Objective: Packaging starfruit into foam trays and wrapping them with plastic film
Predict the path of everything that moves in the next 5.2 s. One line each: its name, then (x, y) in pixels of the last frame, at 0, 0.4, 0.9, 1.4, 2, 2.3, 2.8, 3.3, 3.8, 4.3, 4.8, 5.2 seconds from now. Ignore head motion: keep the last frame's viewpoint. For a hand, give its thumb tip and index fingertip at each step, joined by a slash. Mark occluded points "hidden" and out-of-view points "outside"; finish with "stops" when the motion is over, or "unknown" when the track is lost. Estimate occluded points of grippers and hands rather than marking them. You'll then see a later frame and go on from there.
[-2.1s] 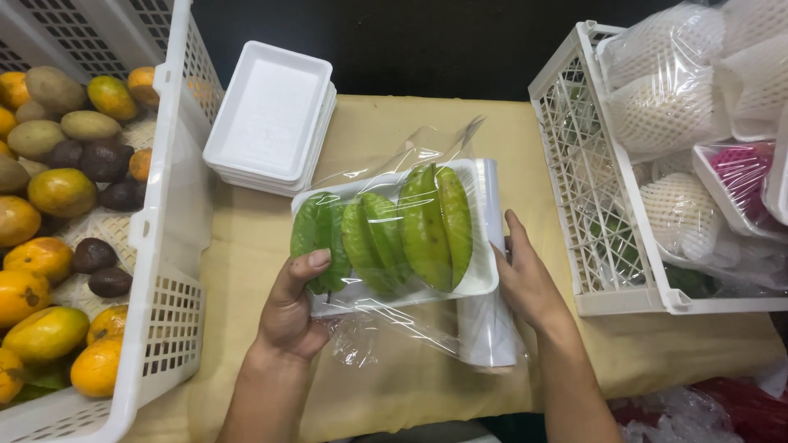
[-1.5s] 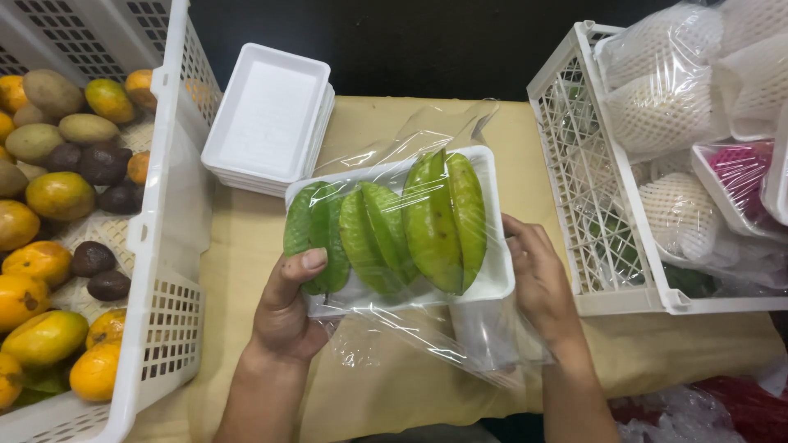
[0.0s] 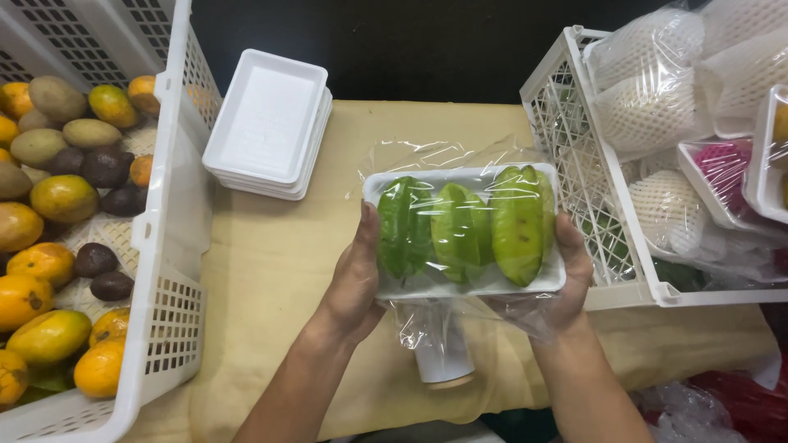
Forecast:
foam tray of three starfruit with plastic film: (463, 233) (484, 221) (494, 206) (520, 243) (479, 263) (476, 267) (468, 273) stops
roll of plastic film: (440, 338) (440, 338) (386, 338) (283, 289) (296, 298) (320, 298) (354, 296) (373, 306) (375, 298) stops
left hand: (365, 194)/(434, 204) (383, 249)/(362, 229) (392, 265)/(380, 236) (304, 248)/(300, 228) (295, 245)/(300, 243) (324, 249)/(304, 234) (360, 244)/(339, 228) (366, 220)/(356, 206) (381, 211)/(373, 198) (381, 216)/(370, 198) (382, 215)/(374, 196) (391, 220)/(387, 200)
right hand: (565, 210)/(504, 188) (595, 210)/(545, 182) (607, 327)/(619, 199) (615, 226)/(568, 194) (542, 251)/(510, 235) (535, 262)/(515, 236) (512, 255)/(519, 220) (405, 216)/(399, 192) (397, 210)/(394, 209) stops

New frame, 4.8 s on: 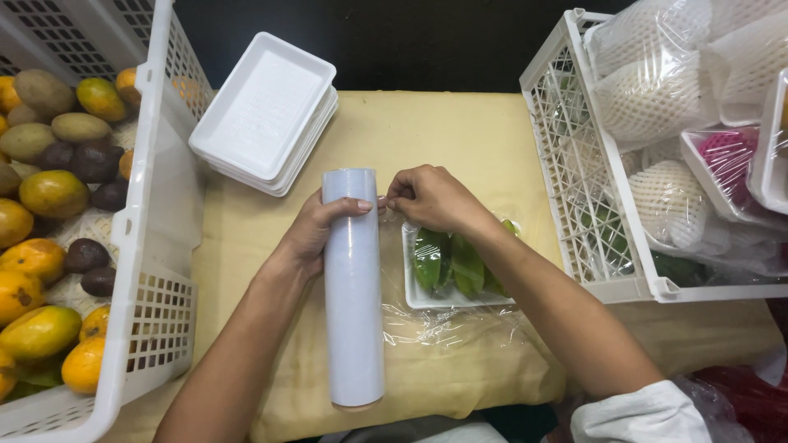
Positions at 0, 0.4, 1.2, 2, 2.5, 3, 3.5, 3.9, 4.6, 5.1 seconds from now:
foam tray of three starfruit with plastic film: (461, 263) (461, 263) (461, 263) (461, 263) (461, 263) (461, 263) (461, 263) (461, 263) (397, 233) (399, 214)
roll of plastic film: (353, 289) (352, 291) (339, 291) (321, 346) outside outside (520, 205) (559, 196) (549, 216) (549, 216)
left hand: (372, 207)/(365, 187) (380, 211)/(378, 191) (350, 207)/(348, 192) (324, 348)/(326, 235) outside outside (394, 251)/(361, 237) (389, 284)/(390, 292) (302, 193)/(326, 202) (273, 210)/(344, 184)
right hand: (393, 207)/(390, 205) (391, 201)/(386, 203) (393, 231)/(374, 209) (369, 249)/(372, 215) (369, 250)/(369, 214) (333, 333)/(308, 280) (541, 299)/(546, 239) (542, 239)/(578, 230) (472, 250)/(508, 211) (439, 234)/(464, 203)

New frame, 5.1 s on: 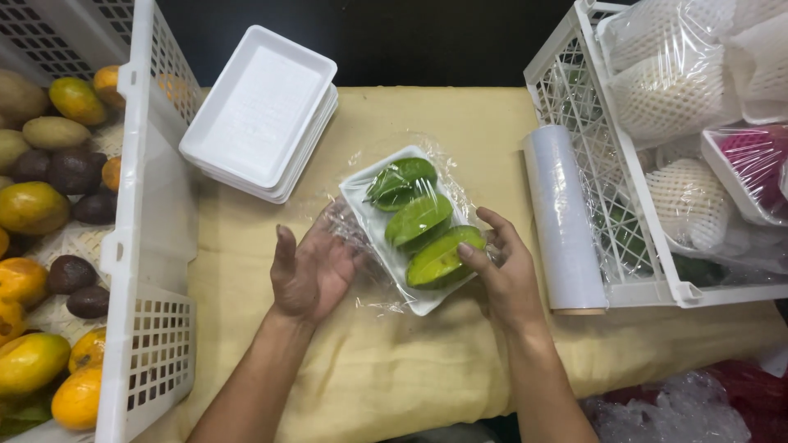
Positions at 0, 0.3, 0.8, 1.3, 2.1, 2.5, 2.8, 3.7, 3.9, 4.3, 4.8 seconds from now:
foam tray of three starfruit with plastic film: (415, 228) (405, 189) (356, 185) (333, 180) (330, 178) (349, 184) (354, 186) (366, 190) (360, 188) (363, 190) (376, 196)
left hand: (279, 227)/(351, 193) (381, 330)/(397, 235) (333, 248)/(340, 214) (312, 242)/(318, 204) (309, 243)/(312, 201) (329, 256)/(325, 208) (332, 248)/(330, 204) (337, 248)/(338, 207) (332, 248)/(334, 207) (336, 249)/(340, 207) (344, 252)/(348, 210)
right hand: (457, 247)/(478, 210) (453, 224)/(481, 198) (441, 239)/(448, 212) (425, 250)/(426, 239) (434, 262)/(441, 243) (430, 257)/(429, 261) (444, 260)/(445, 267) (450, 271)/(451, 256) (480, 275)/(481, 216) (450, 260)/(471, 211) (471, 280)/(516, 193)

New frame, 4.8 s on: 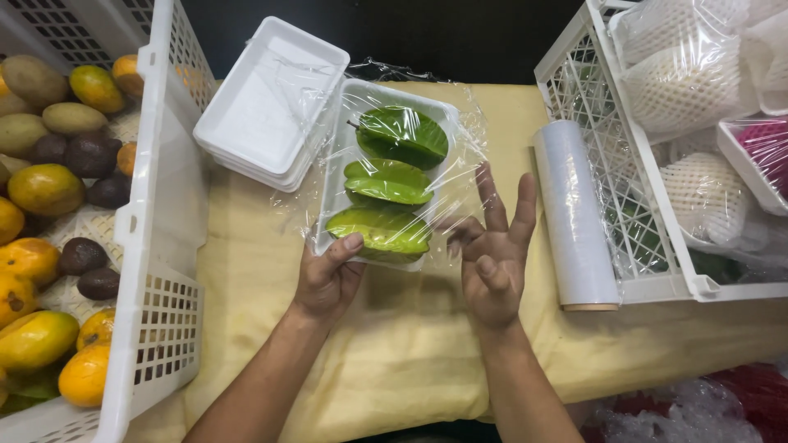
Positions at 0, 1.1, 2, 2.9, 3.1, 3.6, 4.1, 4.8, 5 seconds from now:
foam tray of three starfruit with plastic film: (387, 176) (382, 178) (356, 168) (344, 160) (353, 164) (374, 174) (370, 170) (376, 176) (382, 179)
left hand: (353, 235)/(358, 195) (348, 232)/(355, 197) (319, 223)/(332, 188) (322, 227)/(321, 185) (334, 235)/(328, 184) (346, 247)/(351, 200) (347, 246)/(350, 200) (358, 248)/(360, 201) (362, 248)/(370, 208)
right hand: (482, 261)/(528, 175) (478, 254)/(516, 185) (428, 255)/(430, 259) (452, 236)/(457, 250) (469, 245)/(458, 210) (456, 212)/(447, 222) (453, 225)/(443, 233) (454, 217)/(456, 226) (446, 215)/(435, 221)

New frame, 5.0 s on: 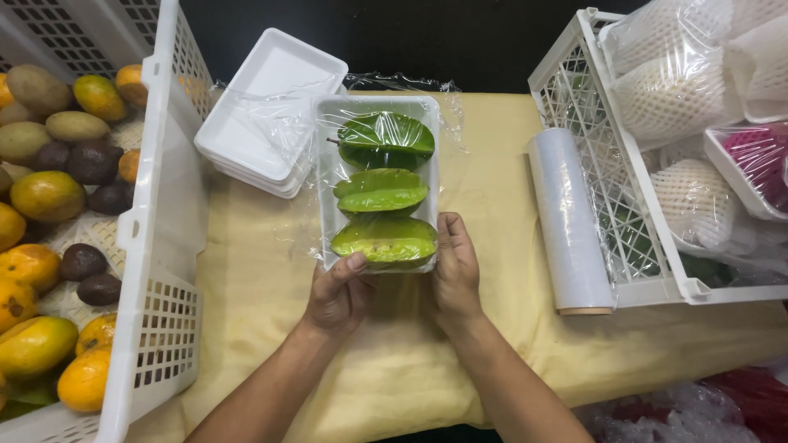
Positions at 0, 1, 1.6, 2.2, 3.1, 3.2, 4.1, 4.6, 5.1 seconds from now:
foam tray of three starfruit with plastic film: (379, 185) (421, 203) (430, 218) (407, 209) (335, 191) (323, 190) (337, 196) (346, 198) (351, 198)
left hand: (360, 252)/(368, 213) (390, 265)/(400, 231) (395, 266)/(412, 243) (372, 247)/(386, 216) (317, 220)/(314, 186) (309, 218)/(306, 181) (317, 218)/(324, 186) (321, 222)/(330, 185) (321, 223)/(333, 187)
right hand: (442, 219)/(432, 225) (497, 199)/(498, 179) (479, 202)/(476, 195) (491, 219)/(463, 187) (402, 250)/(417, 217) (397, 256)/(412, 225) (427, 240)/(425, 227) (416, 235)/(422, 227) (414, 240)/(415, 233)

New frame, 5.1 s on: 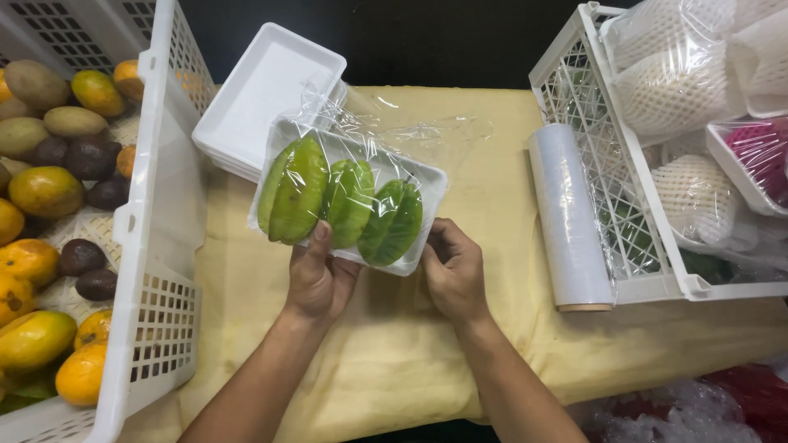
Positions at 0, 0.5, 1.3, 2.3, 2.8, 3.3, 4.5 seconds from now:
foam tray of three starfruit with plastic film: (348, 194) (356, 221) (354, 230) (351, 231) (353, 234) (355, 229) (373, 245)
left hand: (319, 219)/(330, 183) (331, 213)/(345, 179) (342, 216)/(356, 186) (326, 205)/(343, 182) (325, 204)/(345, 182) (333, 203)/(345, 180) (334, 222)/(369, 195)
right hand: (412, 237)/(413, 230) (512, 225)/(500, 191) (439, 193)/(439, 200) (444, 215)/(452, 197) (439, 260)/(438, 217) (472, 239)/(493, 226) (470, 222)/(489, 182)

